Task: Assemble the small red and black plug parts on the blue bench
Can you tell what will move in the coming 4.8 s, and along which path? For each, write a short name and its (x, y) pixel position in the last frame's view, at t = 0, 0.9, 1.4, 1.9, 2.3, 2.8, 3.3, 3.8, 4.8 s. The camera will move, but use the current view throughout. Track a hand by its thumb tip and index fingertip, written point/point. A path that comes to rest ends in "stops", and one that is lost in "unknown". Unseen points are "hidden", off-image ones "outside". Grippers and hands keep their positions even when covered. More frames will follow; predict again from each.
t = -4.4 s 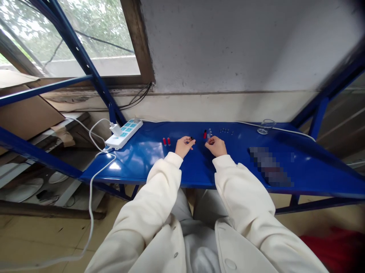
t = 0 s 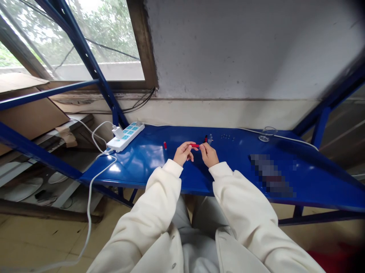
red plug body: (193, 145) (190, 143) (193, 142) (201, 146) stops
red plug body: (165, 145) (165, 145) (165, 145) (165, 145) (165, 145) (165, 145) (167, 145) (169, 144) (180, 134)
clear plug cap: (198, 147) (196, 146) (208, 143) (209, 148) stops
clear plug cap: (165, 149) (165, 149) (165, 149) (165, 149) (165, 149) (165, 149) hidden hidden (187, 136)
left hand: (193, 145)/(195, 144) (192, 144)/(190, 144) (196, 143)/(194, 143) (204, 148)/(203, 148) (204, 150)/(202, 150) (197, 148)/(194, 143) (165, 142)/(159, 137) (166, 144)/(165, 146) (183, 134)/(183, 135)
right hand: (201, 146)/(199, 149) (199, 148)/(198, 145) (207, 147)/(207, 145) (208, 151)/(209, 151) (208, 151)/(210, 151) (207, 150)/(212, 148) (213, 143)/(216, 143) (211, 144)/(215, 144) (206, 147)/(208, 147)

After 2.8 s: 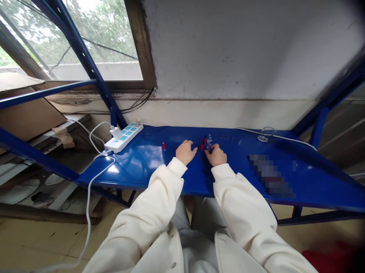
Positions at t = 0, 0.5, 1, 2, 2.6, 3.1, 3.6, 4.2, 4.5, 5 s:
red plug body: (164, 146) (166, 145) (168, 145) (179, 135) (190, 146) (189, 144) (199, 141) (201, 149) stops
clear plug cap: (164, 149) hidden hidden (185, 136) (196, 147) (194, 145) (208, 147) (208, 153) stops
left hand: (196, 148)/(193, 144) (164, 143)/(158, 138) (164, 145)/(164, 146) (182, 134)/(182, 136) (192, 148)/(193, 145) (191, 145)/(191, 144) (202, 144)/(199, 143) (203, 153)/(201, 153) (205, 154)/(201, 155) (194, 150)/(192, 149)
right hand: (206, 150)/(211, 149) (212, 143)/(215, 144) (210, 144)/(214, 144) (205, 147)/(207, 147) (197, 148)/(196, 149) (196, 150)/(194, 146) (208, 151)/(208, 150) (207, 156)/(208, 156) (207, 156)/(209, 156) (209, 155)/(211, 154)

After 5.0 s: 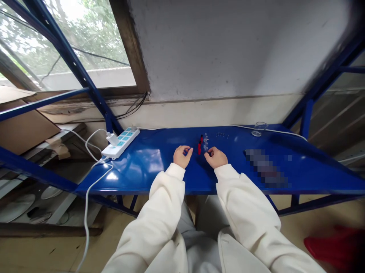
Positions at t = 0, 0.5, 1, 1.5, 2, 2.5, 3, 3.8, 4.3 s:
red plug body: (200, 150) (200, 150) (200, 150) (199, 150) (194, 149) (192, 146) (191, 145) (191, 146) (194, 149)
clear plug cap: (206, 151) (206, 151) (206, 151) (206, 153) (206, 153) (207, 141) (198, 146) (197, 149) (197, 151)
left hand: (192, 149)/(190, 149) (187, 149)/(189, 147) (188, 149)/(190, 146) (198, 154)/(202, 147) (191, 149)/(192, 147) (189, 148)/(188, 146) (187, 147)/(186, 145) (189, 148)/(188, 142) (192, 150)/(193, 146)
right hand: (207, 153)/(209, 153) (212, 151)/(212, 151) (211, 151)/(210, 151) (206, 156)/(207, 154) (205, 155)/(207, 155) (208, 144)/(207, 143) (199, 149)/(200, 151) (200, 151)/(200, 153) (198, 152)/(199, 153)

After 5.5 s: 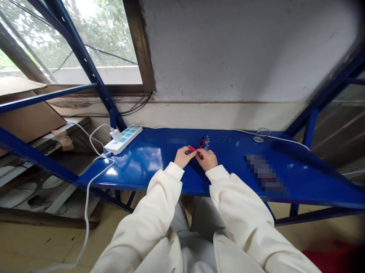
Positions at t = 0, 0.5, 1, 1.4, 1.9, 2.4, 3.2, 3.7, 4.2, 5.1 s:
red plug body: (201, 147) (201, 147) (201, 147) (201, 147) (201, 147) (201, 147) (198, 147) (199, 148) (202, 152) (184, 138)
red plug body: (193, 149) (172, 144) stops
clear plug cap: (207, 149) (207, 149) (207, 149) (207, 149) (207, 149) (206, 150) (204, 150) (203, 151) (197, 148) (185, 142)
clear plug cap: (197, 152) (172, 148) stops
left hand: (197, 152)/(195, 153) (174, 147)/(172, 148) (170, 148)/(169, 150) (172, 148)/(170, 149) (181, 146)/(179, 142) (198, 153)/(201, 145) (195, 148)/(194, 148) (196, 149)/(196, 146) (199, 152)/(201, 149) (185, 136)/(184, 135)
right hand: (197, 153)/(196, 152) (196, 153)/(195, 150) (199, 151)/(199, 149) (206, 148)/(206, 147) (207, 154)/(210, 151) (206, 153)/(208, 152) (205, 153)/(205, 154) (203, 154)/(204, 155) (201, 153)/(202, 154) (198, 152)/(198, 151)

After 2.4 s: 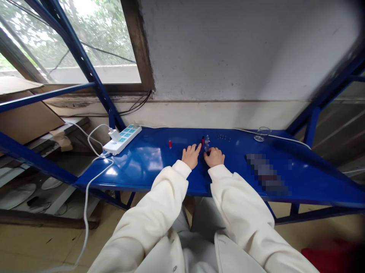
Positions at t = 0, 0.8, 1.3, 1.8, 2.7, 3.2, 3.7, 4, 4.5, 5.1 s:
red plug body: (201, 146) (198, 147) (199, 147) (202, 152) (184, 138) (175, 142) stops
clear plug cap: (206, 149) (204, 150) (203, 150) (197, 147) (184, 141) (175, 146) stops
left hand: (198, 153)/(201, 144) (195, 148)/(194, 147) (196, 149)/(196, 145) (199, 152)/(201, 149) (184, 136)/(183, 135) (175, 140)/(174, 140) (173, 141)/(173, 141) (173, 141)/(174, 141) (173, 142)/(173, 142) (176, 139)/(176, 137)
right hand: (206, 153)/(208, 152) (205, 153)/(205, 154) (203, 154)/(204, 155) (201, 153)/(202, 154) (198, 152)/(198, 151) (198, 152)/(198, 152) (198, 152)/(198, 152) (198, 152)/(198, 152) (198, 152)/(198, 152) (203, 150)/(203, 152)

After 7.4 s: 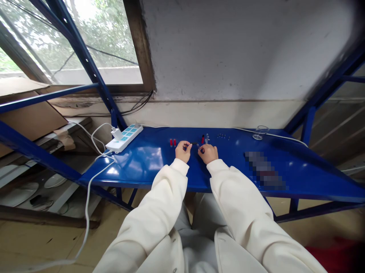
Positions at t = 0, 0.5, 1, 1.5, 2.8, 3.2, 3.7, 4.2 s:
black plug body: (194, 144) (193, 146) (198, 147) (198, 147) (182, 140) (179, 142) stops
clear plug cap: (199, 147) (199, 149) (200, 149) (200, 149) (183, 143) (180, 145) stops
left hand: (191, 145)/(190, 145) (191, 145)/(190, 145) (196, 149)/(198, 143) (196, 150)/(198, 142) (182, 137)/(182, 138) (178, 139)/(178, 140) stops

